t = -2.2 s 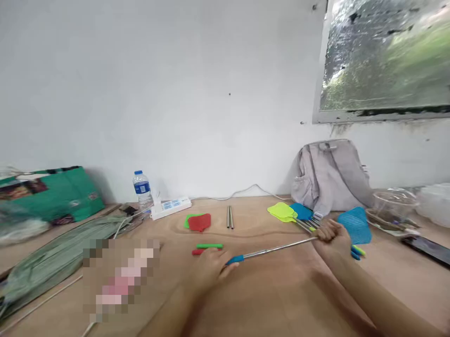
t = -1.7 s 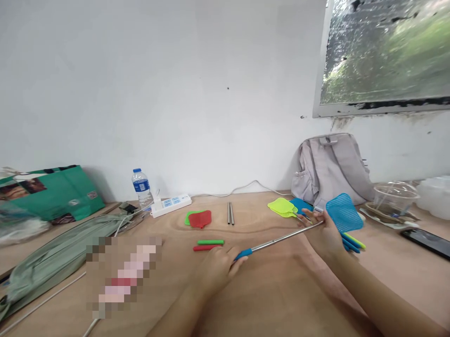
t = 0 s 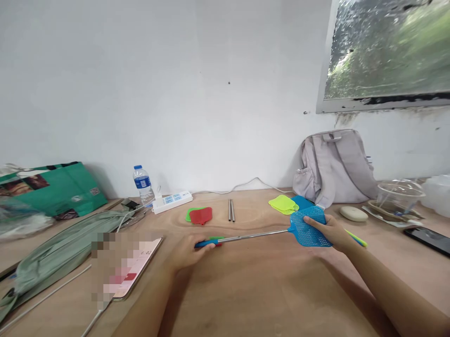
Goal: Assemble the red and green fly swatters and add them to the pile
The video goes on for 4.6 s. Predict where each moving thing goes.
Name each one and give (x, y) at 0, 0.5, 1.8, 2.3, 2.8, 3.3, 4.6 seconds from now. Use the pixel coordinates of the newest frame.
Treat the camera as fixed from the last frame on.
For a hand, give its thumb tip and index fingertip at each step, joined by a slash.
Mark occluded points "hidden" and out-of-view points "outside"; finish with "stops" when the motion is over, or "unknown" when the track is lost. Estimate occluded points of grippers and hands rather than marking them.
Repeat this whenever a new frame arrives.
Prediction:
blue fly swatter: (266, 234) (266, 234) (268, 242) (262, 228) (269, 209) (314, 215) (317, 217)
red swatter head: (201, 216) (201, 216) (201, 216) (201, 216) (201, 216) (201, 216) (188, 209)
telescopic metal rod: (233, 210) (233, 210) (233, 210) (233, 210) (233, 210) (233, 210) (254, 207)
left hand: (214, 243)/(213, 247) (215, 244)/(215, 246) (238, 253)/(234, 256) (232, 241)/(229, 245) (262, 274)/(265, 247) (193, 228)/(197, 226) (183, 215)/(185, 210)
right hand: (303, 218)/(303, 222) (303, 220)/(304, 223) (285, 230)/(286, 234) (296, 212)/(292, 220) (265, 232)/(266, 244) (325, 219)/(328, 223) (260, 209)/(261, 212)

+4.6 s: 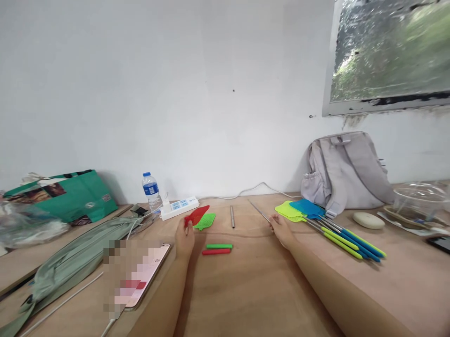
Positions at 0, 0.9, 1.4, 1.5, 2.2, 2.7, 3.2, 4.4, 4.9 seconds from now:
red swatter head: (196, 216) (229, 266) (228, 281) (228, 283) (227, 294) (277, 188) (335, 241) (323, 269) (312, 259)
telescopic metal rod: (262, 214) (268, 239) (262, 254) (263, 257) (266, 270) (290, 241) (273, 247) (270, 271) (268, 267)
red handle grip: (217, 252) (217, 252) (217, 252) (217, 252) (217, 252) (217, 252) (222, 259) (249, 275) (225, 283)
left hand: (191, 222)/(192, 217) (228, 248)/(229, 242) (232, 264)/(235, 254) (233, 269)/(236, 259) (238, 280)/(239, 274) (214, 252)/(217, 252) (226, 261)/(226, 260) (253, 278)/(257, 276) (257, 270)/(261, 268)
right hand: (268, 216)/(270, 219) (283, 247)/(275, 244) (281, 256)/(271, 252) (281, 259)/(273, 256) (274, 274)/(272, 272) (289, 229)/(287, 241) (283, 240)/(284, 244) (274, 260)/(269, 275) (270, 253)/(274, 269)

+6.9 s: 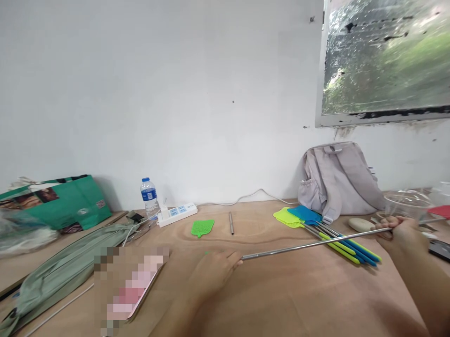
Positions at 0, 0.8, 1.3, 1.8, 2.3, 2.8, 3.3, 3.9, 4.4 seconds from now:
red swatter head: (441, 213) (443, 219) hidden hidden hidden (448, 219) (411, 225) (424, 230) (399, 226)
telescopic metal rod: (316, 243) (308, 238) (342, 242) (346, 234) (348, 230) (300, 231) (278, 233) (285, 237) (287, 237)
red handle grip: hidden hidden hidden hidden hidden hidden (180, 242) (173, 245) (195, 247)
left hand: (239, 261)/(236, 267) (224, 252)/(223, 256) (242, 260)/(237, 265) (245, 257)/(240, 263) (243, 260)/(241, 260) (207, 244)/(209, 240) (191, 242)/(192, 237) (184, 246)/(177, 245) (204, 248)/(204, 244)
right hand: (390, 219)/(399, 224) (392, 223)/(399, 224) (304, 228)/(312, 247) (315, 221)/(325, 239) (319, 215)/(330, 237) (345, 214)/(350, 226) (360, 218)/(369, 223) (388, 220)/(388, 227) (367, 221)/(365, 225)

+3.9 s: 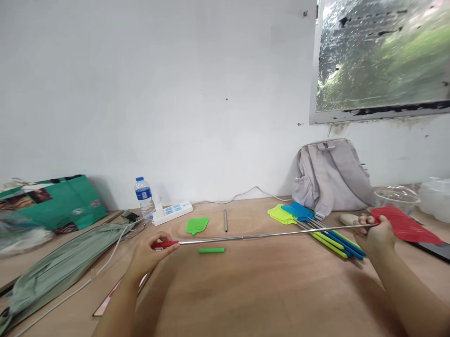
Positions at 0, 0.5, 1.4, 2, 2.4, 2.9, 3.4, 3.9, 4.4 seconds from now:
red swatter head: (405, 226) (384, 222) (366, 227) (339, 234) (317, 238) (283, 219) (309, 257) (307, 247) (306, 248)
telescopic metal rod: (276, 234) (278, 234) (279, 240) (271, 245) (261, 246) (238, 231) (247, 253) (246, 250) (245, 254)
red handle grip: (165, 244) (187, 245) (208, 254) (216, 256) (215, 254) (196, 244) (201, 251) (196, 252) (196, 257)
left hand: (176, 245)/(169, 244) (196, 246)/(197, 242) (218, 254)/(216, 257) (223, 255)/(220, 259) (220, 254)/(218, 259) (202, 244)/(204, 241) (205, 251)/(209, 251) (203, 257)/(200, 255) (206, 260)/(197, 261)
right hand: (375, 216)/(375, 223) (356, 217)/(353, 221) (337, 218)/(328, 224) (311, 224)/(308, 232) (289, 232)/(283, 240) (300, 223)/(294, 222) (296, 240)/(289, 231) (301, 247)/(292, 241) (297, 248)/(293, 244)

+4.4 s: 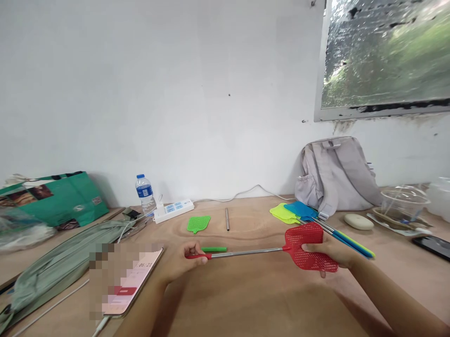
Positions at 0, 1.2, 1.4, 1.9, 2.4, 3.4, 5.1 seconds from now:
red swatter head: (309, 247) (293, 255) (292, 256) (294, 256) (258, 197) (299, 210) (299, 210)
telescopic metal rod: (247, 252) (254, 260) (253, 260) (255, 261) (251, 230) (321, 223) (321, 223)
telescopic metal rod: (227, 219) (227, 219) (227, 219) (227, 219) (227, 219) (227, 219) (234, 236)
red handle grip: (198, 256) (227, 262) (227, 262) (228, 263) (244, 265) (341, 232) (347, 240)
green handle grip: (214, 249) (214, 249) (214, 249) (214, 249) (214, 249) (214, 249) (207, 236)
left hand: (208, 259)/(199, 259) (238, 266)/(226, 266) (237, 267)/(227, 266) (236, 267)/(231, 267) (244, 256)/(252, 262) (210, 242)/(214, 243) (214, 241)/(213, 235)
right hand: (302, 248)/(296, 244) (283, 255)/(277, 251) (281, 257)/(274, 250) (286, 255)/(279, 251) (263, 255)/(253, 249) (336, 227)/(339, 228) (253, 236)/(249, 238)

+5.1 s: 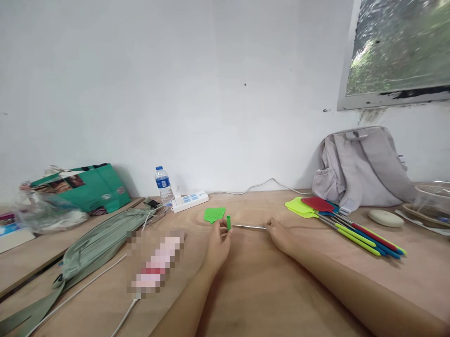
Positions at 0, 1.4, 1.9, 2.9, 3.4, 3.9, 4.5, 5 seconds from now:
telescopic metal rod: (251, 227) (302, 249) (300, 251) (266, 250) (274, 254) (269, 248) (277, 240) (284, 223)
green handle grip: (228, 224) (263, 251) (271, 257) (249, 250) (262, 255) (255, 247) (260, 227) (318, 216)
green swatter head: (214, 214) (214, 214) (214, 214) (214, 214) (214, 214) (214, 214) (215, 213) (249, 223)
left hand: (232, 230)/(230, 225) (258, 260)/(265, 251) (271, 265)/(275, 261) (251, 254)/(253, 253) (261, 260)/(259, 260) (254, 247)/(251, 248) (216, 224)/(214, 217) (255, 237)/(248, 225)
right hand: (269, 227)/(264, 229) (278, 244)/(270, 242) (270, 247)/(265, 252) (267, 259)/(268, 259) (269, 260)/(273, 263) (265, 257)/(266, 258) (266, 249)/(272, 251) (286, 217)/(280, 228)

